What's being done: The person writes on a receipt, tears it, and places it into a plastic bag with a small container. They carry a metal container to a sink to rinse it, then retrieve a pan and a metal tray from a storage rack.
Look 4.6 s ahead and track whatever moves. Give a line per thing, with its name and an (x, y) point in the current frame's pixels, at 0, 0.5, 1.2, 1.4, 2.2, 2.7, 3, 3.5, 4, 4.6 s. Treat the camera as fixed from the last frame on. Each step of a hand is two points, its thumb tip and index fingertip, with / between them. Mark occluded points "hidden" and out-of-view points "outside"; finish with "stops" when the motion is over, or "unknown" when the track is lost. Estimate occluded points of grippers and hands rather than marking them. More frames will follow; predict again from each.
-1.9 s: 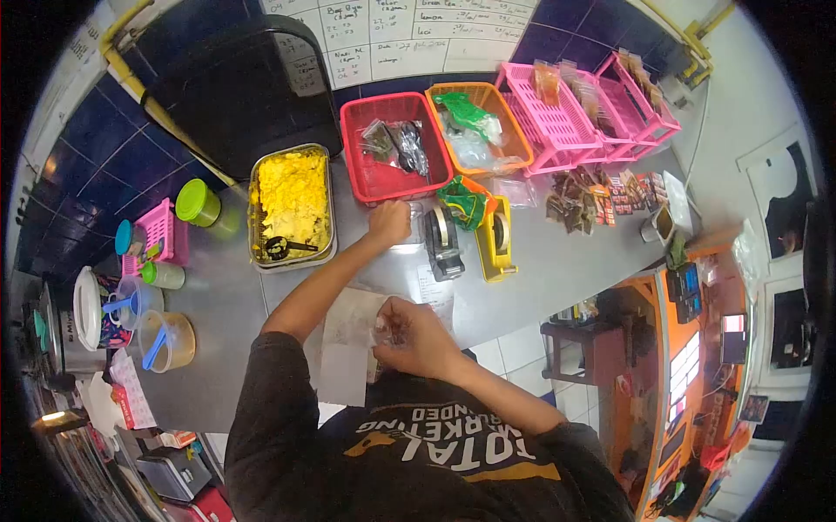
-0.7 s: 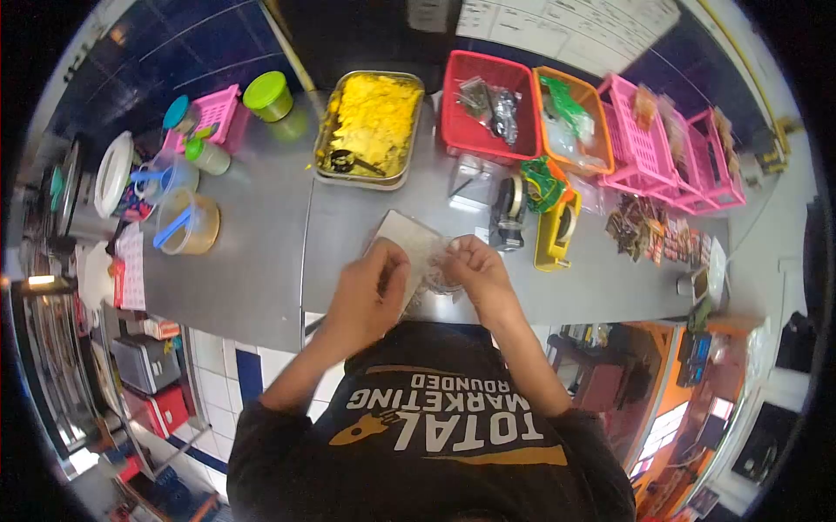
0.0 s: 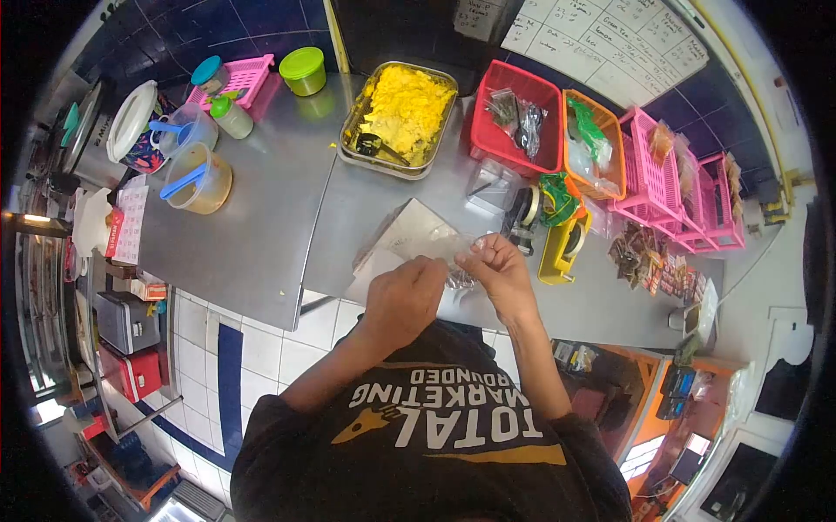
clear plastic bag with takeaway box and cup: (425, 248) (422, 250) (439, 245) (454, 244) (474, 243) (460, 237) (466, 238) stops
white paper receipt: (375, 274) (373, 282) (372, 286) (371, 282) (376, 279) (384, 268) (375, 267) (388, 262) stops
left hand: (440, 275)/(438, 269) (448, 275)/(442, 279) (458, 259)/(464, 261) (458, 261)/(460, 267) (463, 259)/(465, 266) (468, 259)/(467, 255) (467, 266)/(469, 259) (485, 271)/(481, 272) (487, 272)/(482, 269) (485, 276)/(488, 270)
right hand: (462, 260)/(473, 251) (472, 258)/(480, 254) (493, 263)/(486, 260) (495, 263)/(491, 258) (489, 263)/(480, 255) (487, 260)/(486, 250) (491, 263)/(491, 254) (503, 266)/(501, 259) (505, 267)/(503, 259) (497, 275)/(505, 274)

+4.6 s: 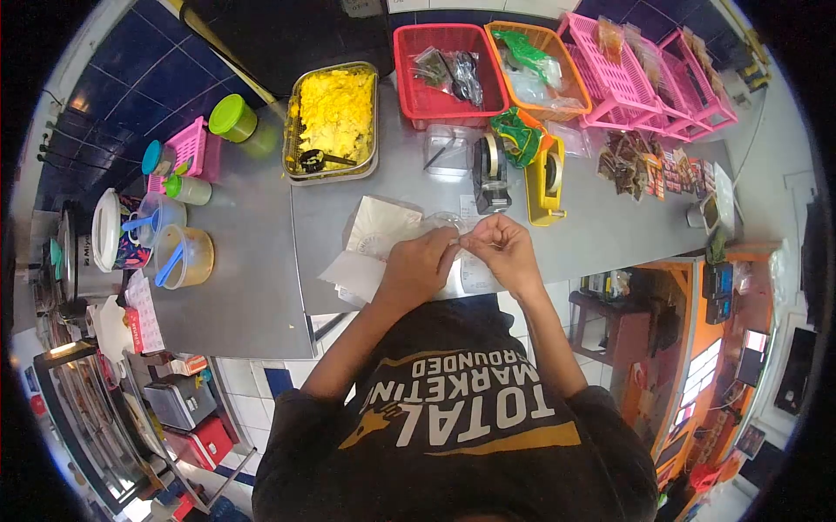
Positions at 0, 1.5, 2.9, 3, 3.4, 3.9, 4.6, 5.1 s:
clear plastic bag with takeaway box and cup: (402, 227) (718, 249) (585, 471) (585, 471) hidden hidden hidden hidden
white paper receipt: (350, 275) (689, 308) hidden hidden hidden hidden hidden hidden
small metal sauce container with ladle: (705, 213) (702, 212) (414, 496) (391, 514) outside outside (181, 517) (156, 482)
left hand: (453, 249)/(454, 242) (675, 253)/(680, 227) (430, 518)/(414, 499) outside/(395, 514) outside outside outside (177, 509)/(179, 508)
right hand: (466, 243)/(475, 239) (712, 232)/(714, 242) (442, 493)/(452, 489) (412, 515)/(420, 512) outside outside (184, 512)/(186, 512) (159, 483)/(161, 483)

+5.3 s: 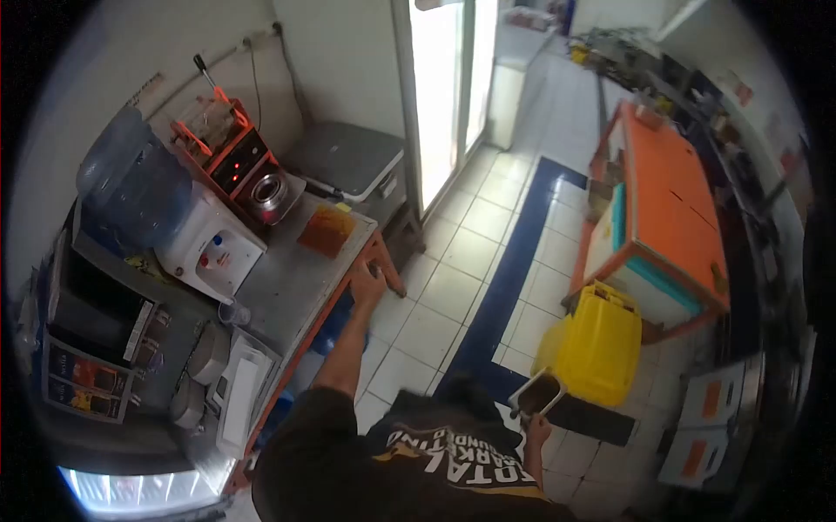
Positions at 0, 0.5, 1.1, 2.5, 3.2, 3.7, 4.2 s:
small metal sauce container with ladle: (537, 394) (559, 229) (577, 140) (627, 80) (642, 69) (637, 53) (641, 50)
plastic packet of orange sauce: (327, 230) (333, 226) (429, 147) (630, 67) (660, 79) hidden hidden
left hand: (379, 266)/(365, 259) (351, 227)/(343, 236) (442, 170)/(434, 178) (630, 71)/(629, 73) (639, 72)/(640, 76) (593, 59)/(594, 59) (612, 54)/(612, 56)
right hand: (535, 416)/(532, 422) (566, 243)/(567, 248) (585, 145)/(587, 149) (626, 80)/(625, 83) (641, 69)/(641, 70) (639, 55)/(638, 55) (643, 52)/(642, 53)

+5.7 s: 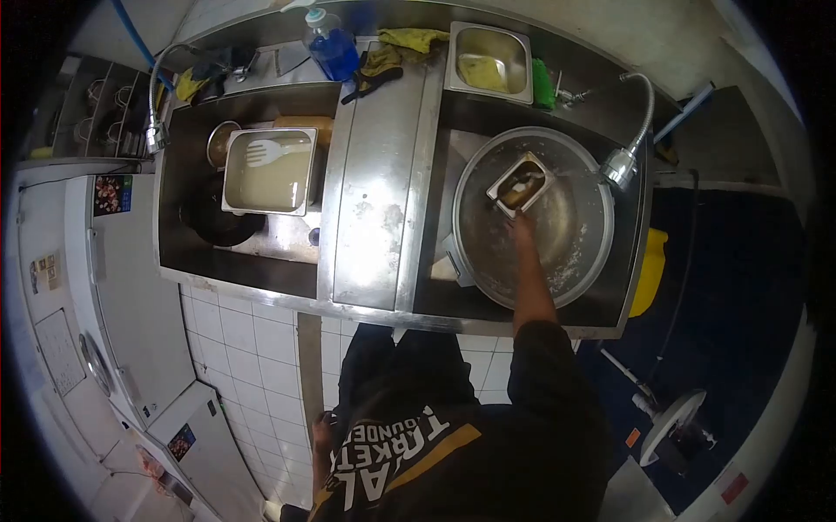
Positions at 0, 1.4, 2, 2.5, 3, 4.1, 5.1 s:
left hand: (331, 412)/(334, 411) (254, 395)/(256, 395) (157, 348)/(161, 347) (108, 207)/(111, 207) (108, 136)/(112, 134) (134, 105)/(137, 105) (130, 116)/(132, 120)
right hand: (519, 206)/(515, 209) (182, 322)/(187, 319) (91, 254)/(93, 249) (135, 184)/(140, 179) (129, 92)/(132, 90) (154, 81)/(152, 79) (143, 85)/(147, 82)

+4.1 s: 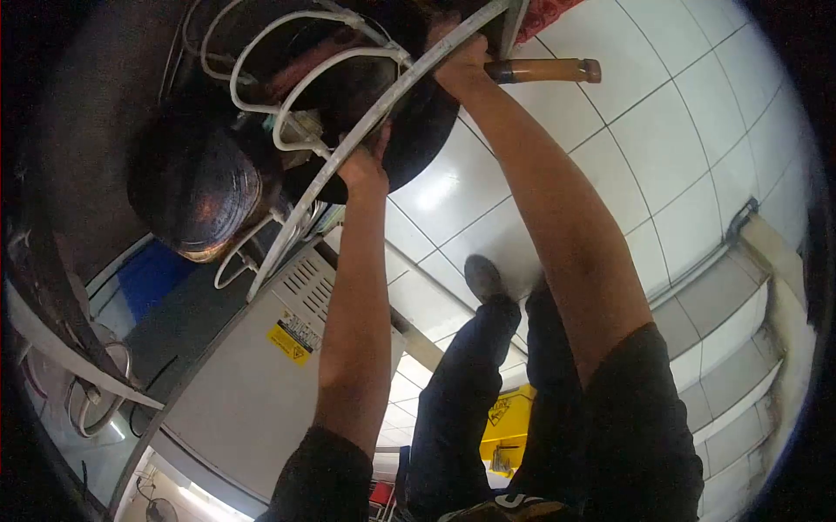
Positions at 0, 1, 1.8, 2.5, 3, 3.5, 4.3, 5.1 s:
small black wok: (398, 137) (394, 143) (384, 155) (404, 241) outside (341, 517) (324, 515) outside
left hand: (345, 124)/(356, 118) (307, 154)/(308, 152) (310, 162)/(302, 155) (349, 267)/(356, 255) outside outside/(362, 518) outside/(342, 516) outside
right hand: (468, 36)/(467, 22) (417, 19)/(435, 8) (428, 111)/(452, 107) (441, 245)/(473, 226) unknown

